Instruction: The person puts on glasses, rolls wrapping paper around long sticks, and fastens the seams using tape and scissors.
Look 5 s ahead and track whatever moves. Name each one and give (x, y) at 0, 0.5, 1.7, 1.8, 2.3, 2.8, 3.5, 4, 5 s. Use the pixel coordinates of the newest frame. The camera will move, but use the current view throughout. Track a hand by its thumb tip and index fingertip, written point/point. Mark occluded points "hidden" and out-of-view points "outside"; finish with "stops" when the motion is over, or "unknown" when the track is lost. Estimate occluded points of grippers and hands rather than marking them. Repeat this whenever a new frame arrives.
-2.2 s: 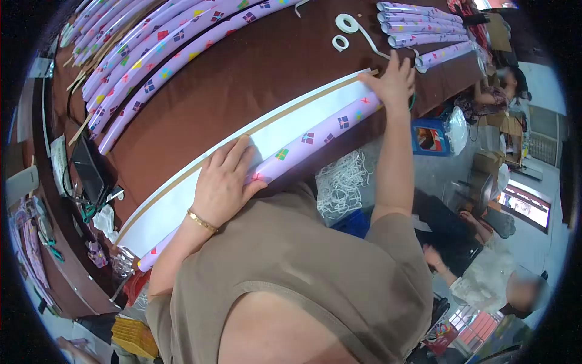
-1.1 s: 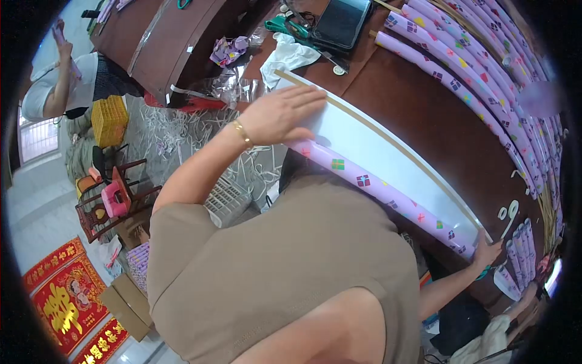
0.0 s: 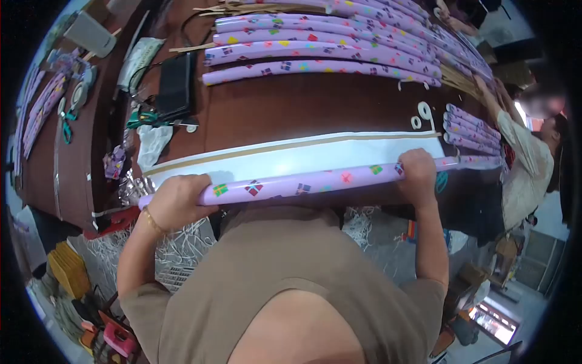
purple wrapping paper roll with stick: (305, 184) (273, 168) (306, 161) (308, 162) (288, 161) (282, 177) (316, 177) (321, 167) (274, 160)
left hand: (205, 200)/(203, 184) (194, 173)/(183, 164) (203, 179)/(188, 168) (207, 189)/(192, 176) (201, 173)/(193, 162) (224, 186)/(215, 179) (236, 195)/(228, 178) (238, 179)/(244, 161) (251, 175)/(251, 153)
right hand: (399, 172)/(402, 163) (399, 173)/(402, 163) (399, 157)/(407, 149) (402, 155)/(410, 147) (392, 159)/(395, 150) (365, 172)/(383, 159) (359, 184)/(376, 163) (364, 167)/(372, 130) (361, 144)/(368, 107)

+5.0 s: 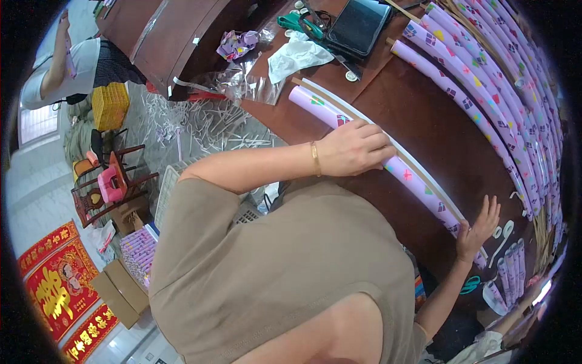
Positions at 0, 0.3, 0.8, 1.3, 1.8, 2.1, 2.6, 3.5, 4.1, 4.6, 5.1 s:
purple wrapping paper roll with stick: (400, 170) (400, 168) (401, 160) (397, 154) (386, 155) (385, 155) (421, 192) (428, 175) (493, 170) (496, 162) (487, 195)
left hand: (376, 168)/(396, 153) (380, 166)/(390, 153) (380, 168)/(389, 150) (305, 95)/(292, 67) (286, 97)/(276, 71) (289, 101)/(279, 76) (369, 159)/(388, 144) (395, 151)/(419, 120) (420, 143)/(427, 125) (450, 178)/(449, 165) (386, 192)/(397, 173)
right hand: (464, 220)/(489, 196) (465, 218)/(490, 195) (469, 213)/(490, 195) (470, 212)/(489, 196) (467, 215)/(489, 198) (466, 214)/(488, 197) (464, 218)/(489, 205) (491, 192)/(507, 185) (516, 261)/(525, 259) (499, 173)/(504, 152) (558, 227)/(555, 217)

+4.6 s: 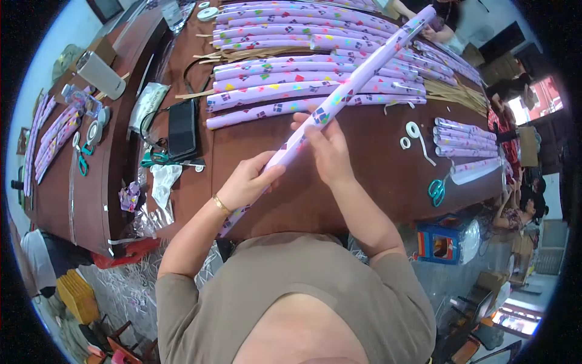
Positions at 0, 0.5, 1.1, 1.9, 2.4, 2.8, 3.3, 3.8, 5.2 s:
purple wrapping paper roll with stick: (323, 116) (342, 140) (324, 134) (329, 127) (325, 110) (324, 117) stops
purple wrapping paper roll with stick: (309, 89) (309, 89) (309, 89) (309, 89) (309, 89) (309, 89) (307, 90) (308, 89) (312, 179)
left hand: (282, 167)/(284, 159) (259, 215)/(260, 198) (269, 195)/(270, 187) (220, 193)/(223, 186) (241, 197)/(243, 190) (242, 199)/(242, 191) (245, 202)/(246, 193) (272, 168)/(270, 141) (274, 190)/(274, 170)
right hand: (309, 124)/(308, 107) (430, 71)/(419, 71) (355, 103)/(344, 105) (383, 103)/(377, 108) (367, 105)/(364, 116) (347, 95)/(346, 77) (337, 94)/(332, 81) (339, 95)/(336, 82) (340, 183)/(344, 169)

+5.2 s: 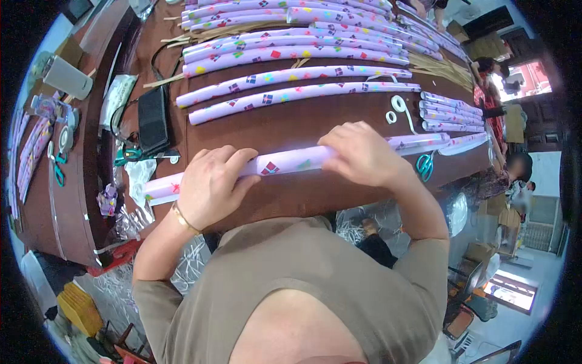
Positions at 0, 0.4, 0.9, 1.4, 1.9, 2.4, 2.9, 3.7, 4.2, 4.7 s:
purple wrapping paper roll with stick: (296, 162) (407, 30) (326, 107) (309, 164) (308, 171) (308, 172) (311, 173) (289, 179) stops
small white tape roll: (391, 116) (391, 116) (391, 116) (391, 116) (391, 116) (391, 116) (391, 116) (264, 146) (258, 158) (252, 160)
left hand: (254, 179)/(253, 156) (259, 188)/(257, 143) (276, 177)/(289, 155) (264, 181)/(267, 169) (268, 190)/(271, 171) (257, 194)/(260, 177) (260, 196)/(263, 178) (254, 165)/(255, 158) stops
right hand: (327, 164)/(330, 149) (400, 33)/(403, 20) (412, 81)/(400, 73) (352, 165)/(350, 174) (363, 154)/(366, 144) (398, 116)/(405, 116) (402, 116)/(402, 112) (268, 147)/(267, 140) (264, 165)/(262, 159) (265, 163)/(260, 160)

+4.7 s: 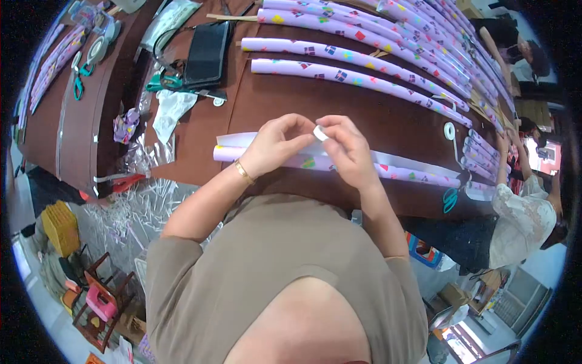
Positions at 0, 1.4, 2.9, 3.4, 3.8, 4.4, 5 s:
small white tape roll: (321, 134) (318, 133) (325, 126) (326, 125) (328, 125) (326, 131) (301, 118)
left hand: (310, 137)/(310, 130) (310, 140)/(306, 128) (313, 147)/(317, 135) (317, 143)/(318, 132) (316, 141)/(320, 132) (251, 117)/(252, 110) (240, 147)/(235, 129)
right hand: (326, 141)/(321, 135) (320, 143)/(317, 136) (325, 135)/(325, 128) (324, 137)/(327, 129) (326, 135)/(329, 130) (327, 135)/(328, 136) (312, 125)/(304, 120)

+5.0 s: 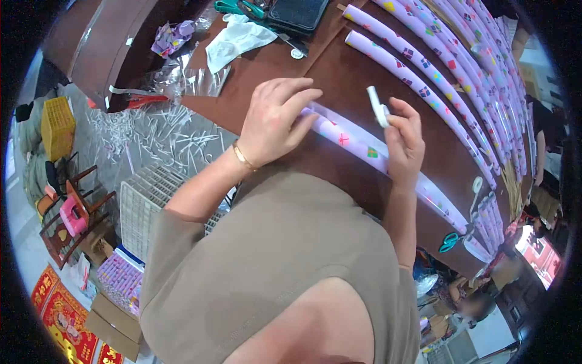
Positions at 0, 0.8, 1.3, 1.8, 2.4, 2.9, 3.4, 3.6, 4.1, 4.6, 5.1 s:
purple wrapping paper roll with stick: (376, 153) (371, 158) (404, 183) stops
small white tape roll: (383, 116) (372, 109) (410, 126) (397, 141) (407, 145) (412, 152) (397, 137) (390, 133) (362, 120) (376, 147) (300, 150)
teal-handled scissors: (450, 242) (450, 242) (450, 242) (446, 241) (450, 259) (433, 203) (411, 157) (412, 152) (471, 197) (466, 197) (240, 54)
left hand: (310, 115)/(315, 94) (309, 127)/(314, 116) (400, 125)/(408, 122) (400, 136)/(398, 127) (407, 133)/(408, 133) (414, 138)/(414, 139) (401, 126)/(400, 125) (390, 118)/(392, 118) (367, 106)/(370, 105) (379, 138)/(380, 137) (301, 145)/(313, 137)
right hand: (388, 127)/(383, 119) (374, 118)/(373, 113) (404, 152)/(417, 145) (452, 236)/(448, 248) (452, 253)/(444, 254) (415, 225)/(434, 189) (390, 192)/(418, 142) (390, 186)/(416, 140) (458, 193)/(472, 197) (457, 204)/(475, 194) (252, 61)/(264, 39)

